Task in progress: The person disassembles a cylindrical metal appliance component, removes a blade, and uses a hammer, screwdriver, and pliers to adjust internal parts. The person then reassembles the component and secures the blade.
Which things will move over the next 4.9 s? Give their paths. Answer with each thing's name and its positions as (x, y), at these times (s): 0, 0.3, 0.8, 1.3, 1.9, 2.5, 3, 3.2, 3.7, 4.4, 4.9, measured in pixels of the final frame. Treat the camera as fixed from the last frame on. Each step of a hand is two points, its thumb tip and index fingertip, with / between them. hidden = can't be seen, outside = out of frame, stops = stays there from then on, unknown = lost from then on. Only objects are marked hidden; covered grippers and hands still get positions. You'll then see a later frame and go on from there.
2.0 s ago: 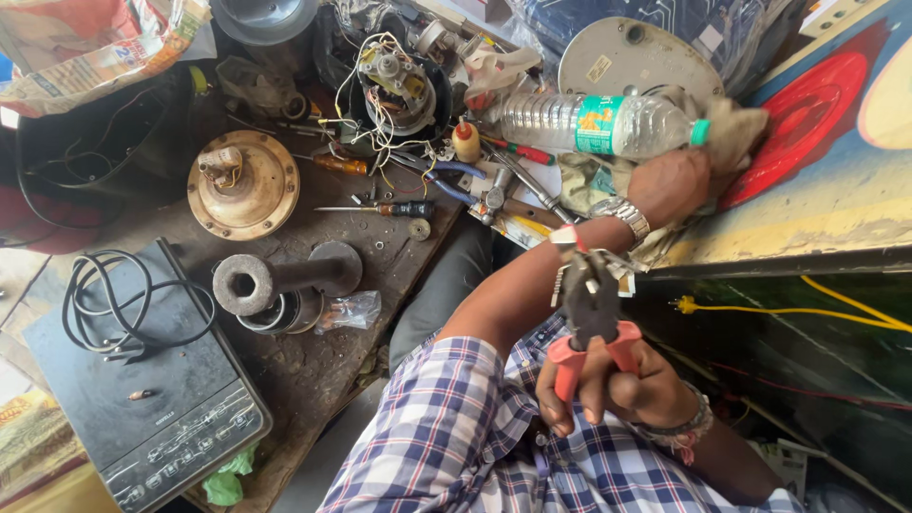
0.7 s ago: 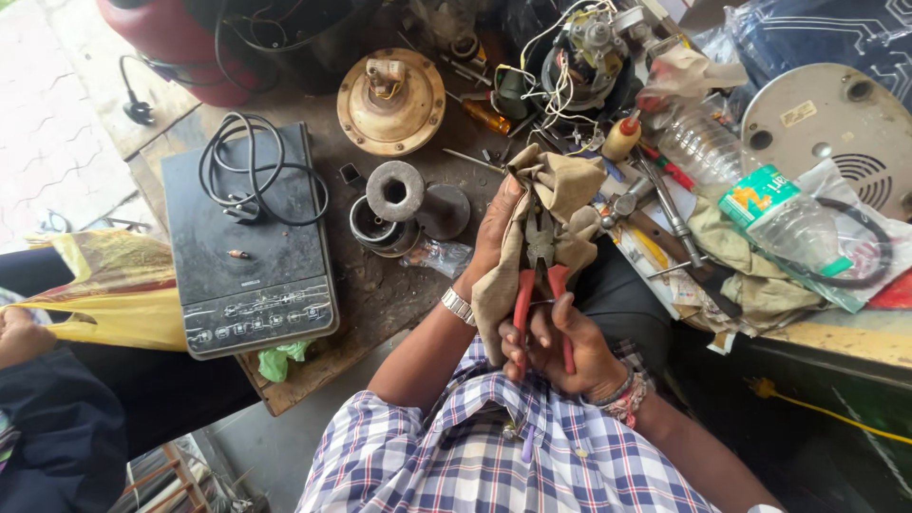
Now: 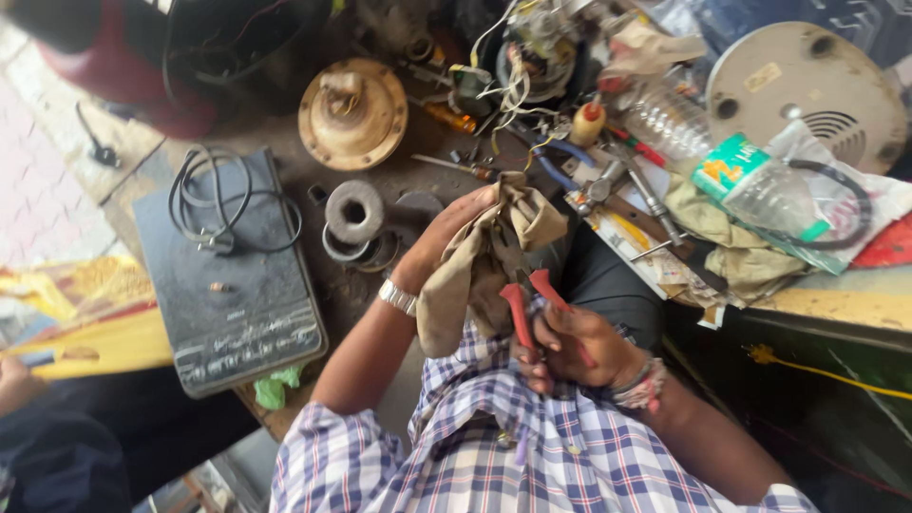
red-handled pliers: (526, 289) (646, 297) (724, 356) (542, 287) (483, 274) (477, 298) (442, 290) (484, 295) stops
beige cloth rag: (477, 259) (609, 178) (875, 185) (787, 200) stops
metal mixer blade: hidden hidden (720, 294) (519, 235) (434, 253) (483, 256) (420, 279) (415, 300) (444, 280) (504, 240) (546, 192)
steel mixer jar: (356, 245) (356, 245) (356, 245) (356, 245) (356, 245) (356, 245) (356, 245) (356, 245) (342, 271) (582, 232) (551, 200)
left hand: (487, 194)/(514, 189) (579, 115)/(601, 99) outside (511, 224)/(534, 217) (432, 254)/(437, 240) (468, 234)/(486, 215) (419, 282)/(419, 265) (408, 308)/(407, 292) (449, 325)/(445, 301) (492, 258)/(491, 236) (537, 223)/(549, 195)
right hand: (557, 305)/(560, 348) (686, 352)/(664, 383) (736, 418)/(700, 425) (554, 314)/(532, 311) (506, 312)/(510, 279) (496, 250)/(492, 243) (462, 233)/(453, 219) (422, 272)/(402, 260) (369, 287)/(365, 281) (642, 190)/(599, 182) (608, 174)/(567, 169)

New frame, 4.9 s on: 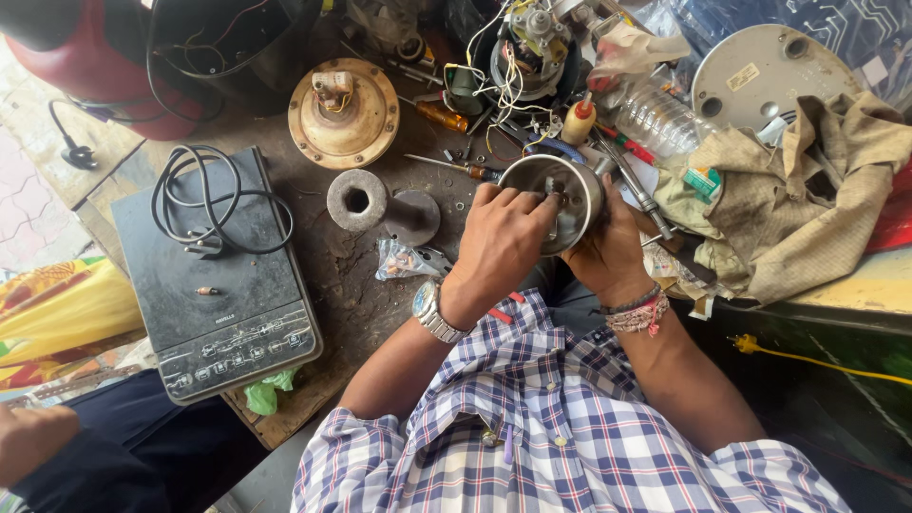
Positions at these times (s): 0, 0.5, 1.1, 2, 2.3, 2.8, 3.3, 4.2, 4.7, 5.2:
metal mixer blade: (551, 192) hidden hidden (557, 225) (563, 226) (515, 230) (488, 237) (483, 223) (487, 225) (487, 234)
steel mixer jar: (551, 202) (520, 212) (507, 235) (573, 225) (575, 226) (513, 218) (492, 232) (486, 208) (483, 209) (481, 224)
orange-handled screwdriver: (435, 113) (435, 113) (435, 113) (435, 113) (435, 113) (435, 113) (435, 113) (427, 105) (499, 165) (546, 267)
left hand: (542, 223)/(554, 195) (515, 222)/(518, 210) (508, 230)/(525, 208) (506, 258)/(516, 210) (501, 250)/(513, 210) (466, 236)/(467, 200) (466, 219)/(462, 210) (461, 206)/(461, 186) (466, 212)/(464, 184) (468, 215)/(469, 190)
right hand: (610, 177)/(569, 172) (562, 220)/(589, 152) (501, 272)/(544, 184) (591, 206)/(558, 197) (597, 196)/(562, 192) (554, 219)/(520, 225) (536, 235)/(533, 220) (452, 122)/(439, 107) (557, 193)/(538, 180) (568, 296)/(570, 264)

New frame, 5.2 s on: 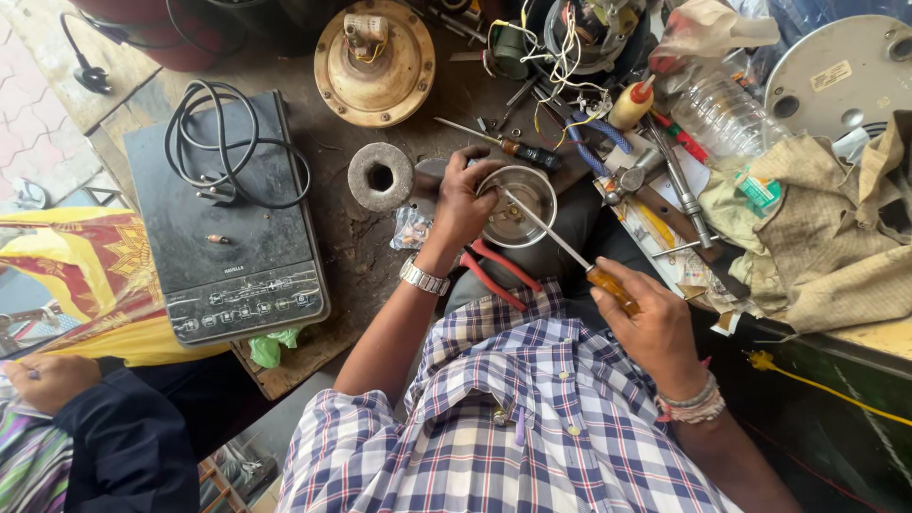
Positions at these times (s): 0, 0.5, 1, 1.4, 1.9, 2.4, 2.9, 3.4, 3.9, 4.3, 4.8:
steel mixer jar: (516, 207) (514, 211) (514, 213) (515, 212) (594, 208) (594, 208) (594, 208) (594, 208) (594, 208) (594, 208) (517, 216)
orange-handled screwdriver: (577, 258) (565, 253) (566, 252) (564, 248) (571, 248) (680, 259) (710, 256) (704, 257) (649, 292) (643, 301) (581, 253)
left hand: (496, 191)/(501, 164) (497, 190)/(502, 165) (500, 190)/(505, 167) (500, 198)/(506, 170) (534, 226)/(543, 209) (580, 220)/(593, 195) (582, 233)/(597, 215) (577, 236)/(592, 218) (576, 275)/(579, 261) (574, 278)/(585, 264) (499, 200)/(491, 152)
right hand: (594, 291)/(602, 257) (578, 282)/(585, 249) (579, 278)/(584, 246) (591, 262)/(575, 255) (586, 287)/(575, 271) (640, 287)/(651, 256) (691, 291)/(716, 255) (690, 293)/(716, 254) (647, 318)/(658, 274) (622, 316)/(636, 280) (594, 280)/(603, 251)

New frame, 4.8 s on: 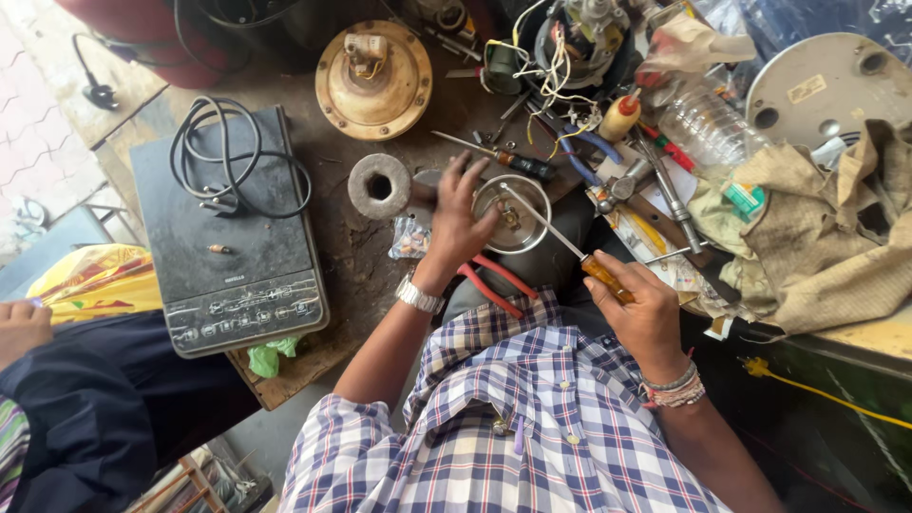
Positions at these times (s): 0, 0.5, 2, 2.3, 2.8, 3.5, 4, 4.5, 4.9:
orange-handled screwdriver: (574, 251) (561, 252) (559, 252) (550, 250) (552, 250) (557, 241) (555, 242) (547, 242) (552, 251)
left hand: (496, 206)/(487, 160) (492, 197)/(497, 176) (487, 211)/(489, 174) stops
right hand: (590, 281)/(598, 253) (578, 283)/(584, 252) (573, 283)/(594, 254) (575, 276)/(579, 266) (572, 282)/(587, 261) (577, 270)/(583, 241) (575, 272)/(581, 243) (578, 269)/(576, 248) (572, 262)/(565, 259)

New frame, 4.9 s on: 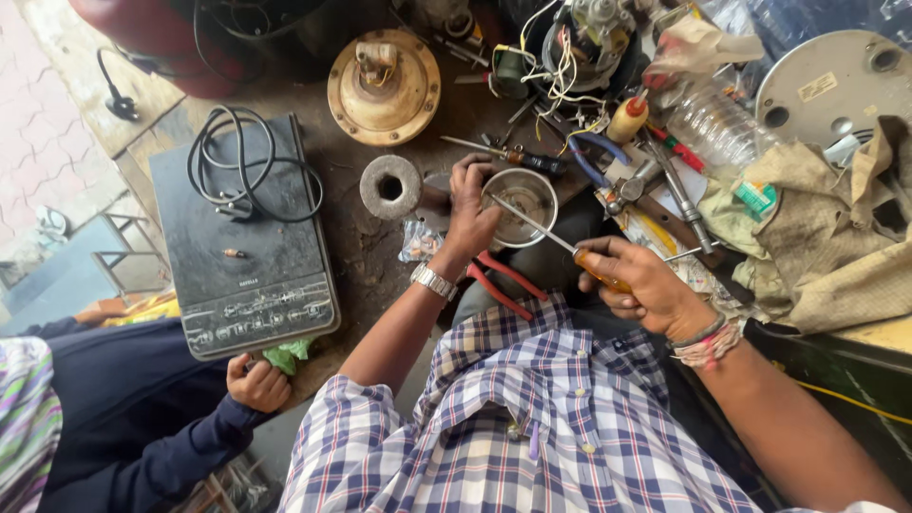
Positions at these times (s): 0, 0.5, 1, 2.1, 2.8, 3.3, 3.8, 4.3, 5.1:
metal mixer blade: (516, 214) (512, 208) (510, 204) (511, 203) (511, 193) (511, 193) (513, 193) (561, 230) (500, 231)
steel mixer jar: (519, 208) (516, 202) (513, 199) (514, 198) (508, 190) (515, 189) (515, 190) (560, 230) (549, 237)
orange-handled screwdriver: (564, 247) (559, 246) (561, 234) (547, 232) (607, 229) (705, 186) (720, 208) stops
left hand: (501, 201)/(496, 168) (504, 196)/(498, 167) (489, 191)/(490, 162) (487, 194)/(492, 161) (487, 182)/(487, 143) (515, 240)/(505, 197) (514, 241)/(515, 216) (560, 284)/(567, 280) (537, 231)/(553, 205)
right hand: (584, 258)/(577, 255) (586, 252)/(583, 265) (581, 261)/(592, 238) (570, 268)/(580, 245) (612, 267)/(609, 240) (700, 226)/(718, 192) (698, 266)/(698, 253) (625, 255)/(595, 243) (545, 273)/(594, 177)

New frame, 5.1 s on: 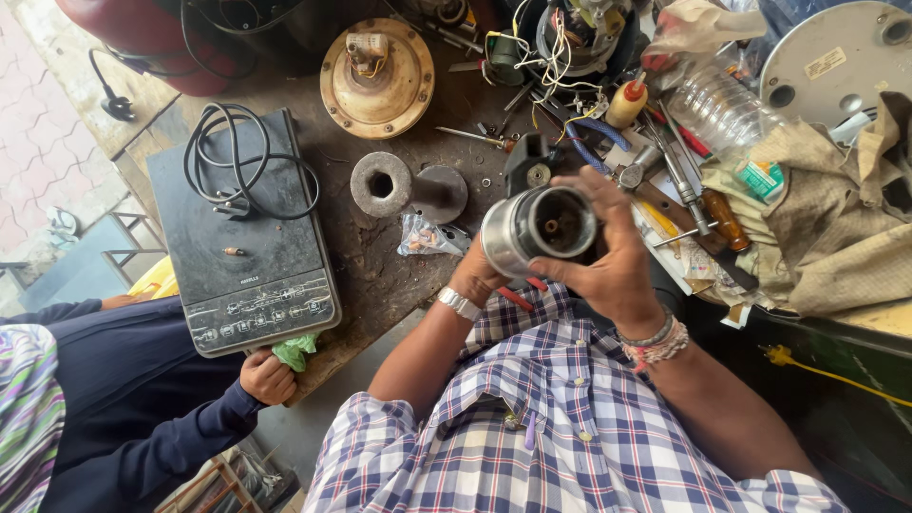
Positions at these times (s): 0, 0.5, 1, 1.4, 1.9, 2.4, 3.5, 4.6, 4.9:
metal mixer blade: (492, 226) (455, 227) (452, 204) (464, 202) (473, 189) (516, 174) (504, 156) (499, 144) (497, 152)
steel mixer jar: (539, 231) (509, 242) (489, 246) stops
left hand: (528, 225)/(544, 198) (442, 235)/(450, 213) (448, 211)/(447, 195) (464, 209)/(458, 190) (474, 196)/(468, 177) (509, 181)/(515, 161) (506, 157)/(505, 136) (497, 154)/(490, 133) (496, 160)/(489, 139)
right hand: (534, 266)/(580, 169) (491, 276)/(518, 199) (499, 166)/(495, 155) (479, 159)/(481, 157) (488, 165)/(484, 159) (532, 172)/(531, 155) (617, 112)/(606, 88) (608, 116)/(637, 71) (624, 114)/(660, 61)

